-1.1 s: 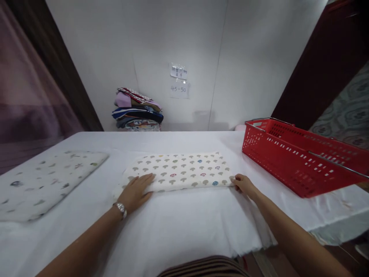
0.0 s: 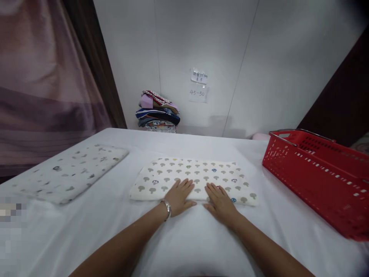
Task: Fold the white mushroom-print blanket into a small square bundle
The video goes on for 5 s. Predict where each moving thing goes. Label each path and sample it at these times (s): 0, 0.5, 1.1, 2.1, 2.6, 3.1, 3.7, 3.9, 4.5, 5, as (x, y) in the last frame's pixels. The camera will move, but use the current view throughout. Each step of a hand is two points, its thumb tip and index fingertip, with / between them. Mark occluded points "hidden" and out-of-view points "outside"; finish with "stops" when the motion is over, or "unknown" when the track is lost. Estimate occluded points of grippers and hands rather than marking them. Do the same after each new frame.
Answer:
left hand: (195, 202)/(195, 186) (176, 182)/(175, 173) (190, 161)/(192, 162) (188, 164)/(192, 163) (192, 161)/(190, 163) (192, 162)/(191, 164) (192, 162)/(191, 166) (192, 161)/(192, 165) stops
right hand: (206, 206)/(204, 189) (206, 181)/(207, 172) (212, 162)/(209, 162) (211, 163)/(208, 162) (209, 162)/(208, 164) (210, 162)/(208, 164) (209, 162)/(207, 160) (209, 162)/(207, 162) stops

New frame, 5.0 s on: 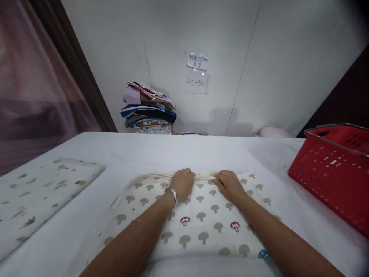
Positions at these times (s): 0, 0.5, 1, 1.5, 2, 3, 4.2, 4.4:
left hand: (192, 180)/(195, 180) (193, 175)/(192, 177) (185, 173)/(183, 176) (181, 174)/(180, 177) (153, 174)/(153, 178) (150, 172)/(148, 174) (174, 184)/(173, 172) (174, 184)/(173, 171)
right hand: (215, 180)/(214, 179) (218, 176)/(218, 179) (224, 174)/(227, 179) (226, 177)/(230, 179) (226, 177)/(230, 179) (225, 173)/(228, 175) (256, 171)/(253, 174) (251, 173)/(253, 180)

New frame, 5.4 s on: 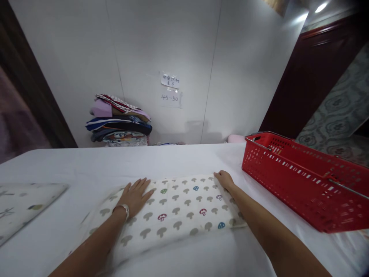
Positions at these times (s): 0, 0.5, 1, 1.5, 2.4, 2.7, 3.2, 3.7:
right hand: (215, 173)/(217, 177) (216, 174)/(217, 177) (216, 174)/(218, 177) (207, 180)/(209, 171) (210, 192)/(215, 181) (217, 209)/(213, 201) (210, 212)/(205, 204) (211, 213)/(205, 206)

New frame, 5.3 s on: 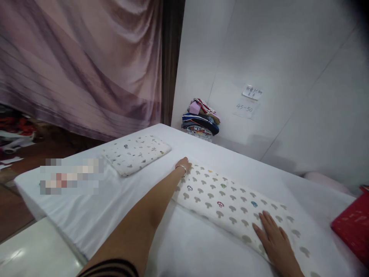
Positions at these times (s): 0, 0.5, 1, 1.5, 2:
left hand: (191, 162)/(188, 161) (202, 173)/(200, 164) (210, 184)/(209, 172) unknown
right hand: (261, 235)/(254, 224) (256, 228)/(259, 214) (256, 223)/(258, 212) (260, 206)/(265, 199) (295, 227)/(301, 225)

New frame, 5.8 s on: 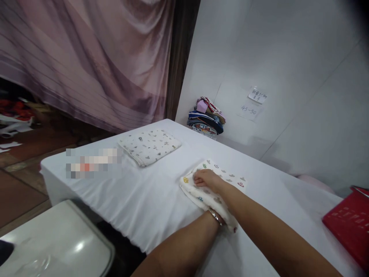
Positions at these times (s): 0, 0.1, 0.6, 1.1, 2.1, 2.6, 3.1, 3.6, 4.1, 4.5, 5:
white mushroom-print blanket: hidden (214, 184) (216, 186) (218, 187) (220, 189) (219, 189) (221, 191) (242, 197) (242, 198) (247, 195) (246, 194)

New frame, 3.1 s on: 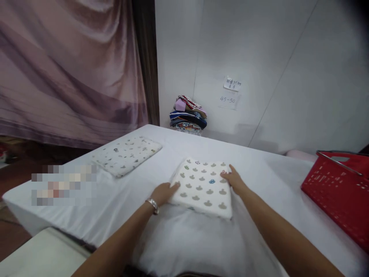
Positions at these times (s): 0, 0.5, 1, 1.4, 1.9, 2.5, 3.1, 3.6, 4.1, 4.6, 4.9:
white mushroom-print blanket: (203, 184) (220, 185) (221, 185) (223, 182) stops
right hand: (221, 172)/(230, 163) (252, 180)/(256, 176) (244, 172)/(254, 168) (252, 185)/(252, 180) (253, 205)/(249, 195) (255, 206)/(246, 196) (254, 212)/(246, 195) (256, 214)/(246, 201) (259, 206)/(255, 198) (240, 205)/(235, 200) (242, 209)/(235, 206)

